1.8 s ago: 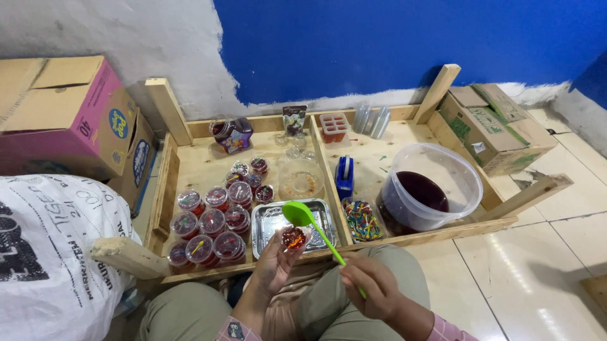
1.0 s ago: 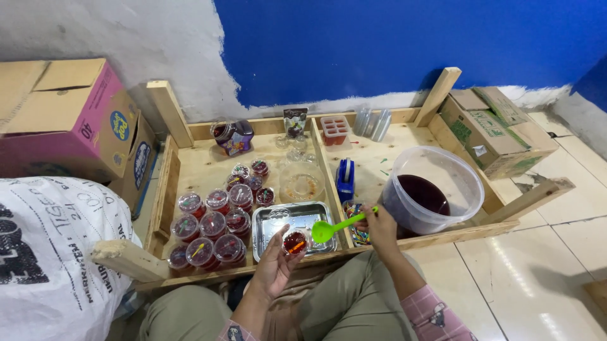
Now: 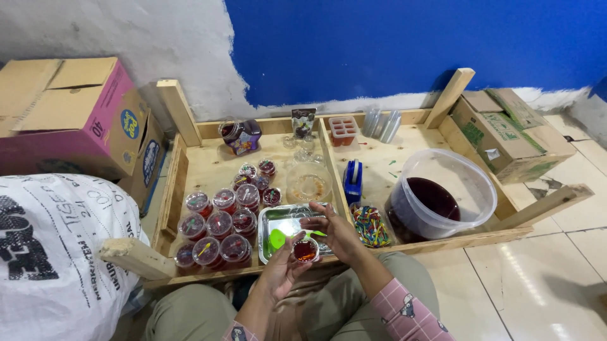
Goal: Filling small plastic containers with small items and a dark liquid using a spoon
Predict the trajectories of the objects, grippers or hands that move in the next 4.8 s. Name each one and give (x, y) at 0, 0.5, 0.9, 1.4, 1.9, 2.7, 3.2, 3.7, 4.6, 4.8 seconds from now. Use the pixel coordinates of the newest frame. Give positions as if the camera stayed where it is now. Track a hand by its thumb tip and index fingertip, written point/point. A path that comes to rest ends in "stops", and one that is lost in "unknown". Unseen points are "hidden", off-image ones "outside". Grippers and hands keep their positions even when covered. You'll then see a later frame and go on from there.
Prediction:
left hand: (286, 236)/(304, 234) (277, 235)/(303, 238) (291, 245)/(294, 231) (287, 239)/(288, 229) (287, 237)/(289, 236) (289, 241)/(290, 231) (291, 244)/(291, 232) stops
right hand: (331, 203)/(310, 203) (305, 244)/(309, 243) (302, 245)/(298, 238) (300, 239)/(296, 230) (304, 235)/(302, 225) (301, 240)/(299, 230) (307, 232)/(296, 230) (303, 233)/(293, 230) (304, 235)/(298, 236) (307, 234)/(297, 230)

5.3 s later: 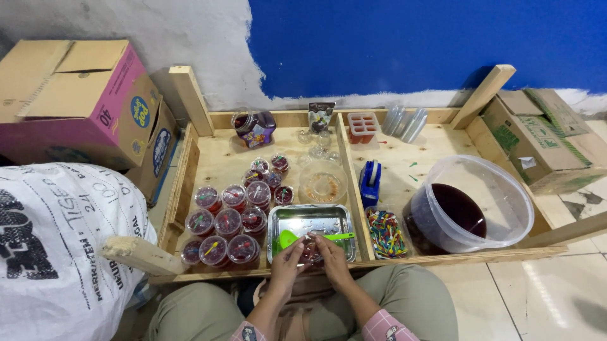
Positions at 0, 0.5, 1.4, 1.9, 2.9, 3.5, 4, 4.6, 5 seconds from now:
tiny blue plastic spoon: hidden hidden hidden hidden (343, 219) (311, 239) (309, 244) (309, 241) (307, 237)
right hand: (318, 241)/(309, 235) (335, 231)/(335, 224) (383, 236)/(379, 236) (386, 220)/(391, 225) (345, 222)/(345, 219) (319, 244)/(317, 240) (316, 243)/(310, 239) (367, 199)/(367, 198) (377, 190)/(381, 194)

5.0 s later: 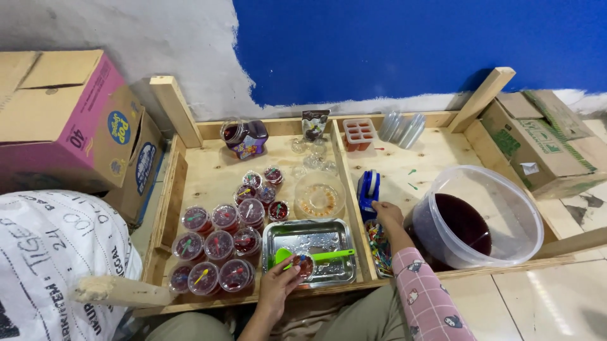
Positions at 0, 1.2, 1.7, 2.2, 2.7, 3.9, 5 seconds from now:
small clear lidded cup of dark liquid: (302, 265) (303, 268) (300, 269) (300, 274) (302, 287) (310, 305) (304, 319)
left hand: (296, 269)/(295, 256) (297, 272)/(295, 258) (295, 271)/(293, 259) (294, 277)/(291, 262) (296, 288)/(296, 271) (300, 313)/(301, 295) (296, 319)/(298, 302)
right hand: (375, 203)/(378, 207) (371, 215)/(374, 222) (374, 216)/(375, 224) (330, 236)/(333, 240) (304, 281)/(305, 279) (303, 306)/(301, 284) (301, 306)/(299, 298)

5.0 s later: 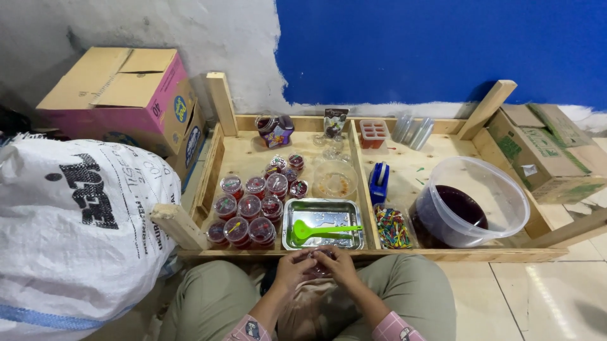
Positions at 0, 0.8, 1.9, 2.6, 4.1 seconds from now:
small clear lidded cup of dark liquid: (319, 265) (313, 232) (295, 179) (297, 175) (290, 164)
tiny blue plastic spoon: hidden (312, 230) (294, 177) (296, 173) (289, 162)
left hand: (312, 262)/(314, 251) (303, 236)/(302, 228) (297, 203)/(309, 195) (300, 208)/(312, 201) (304, 206)/(316, 200)
right hand: (317, 255)/(315, 251) (320, 228)/(317, 224) (299, 173)/(302, 171) (297, 172)/(303, 165) (295, 159)/(295, 154)

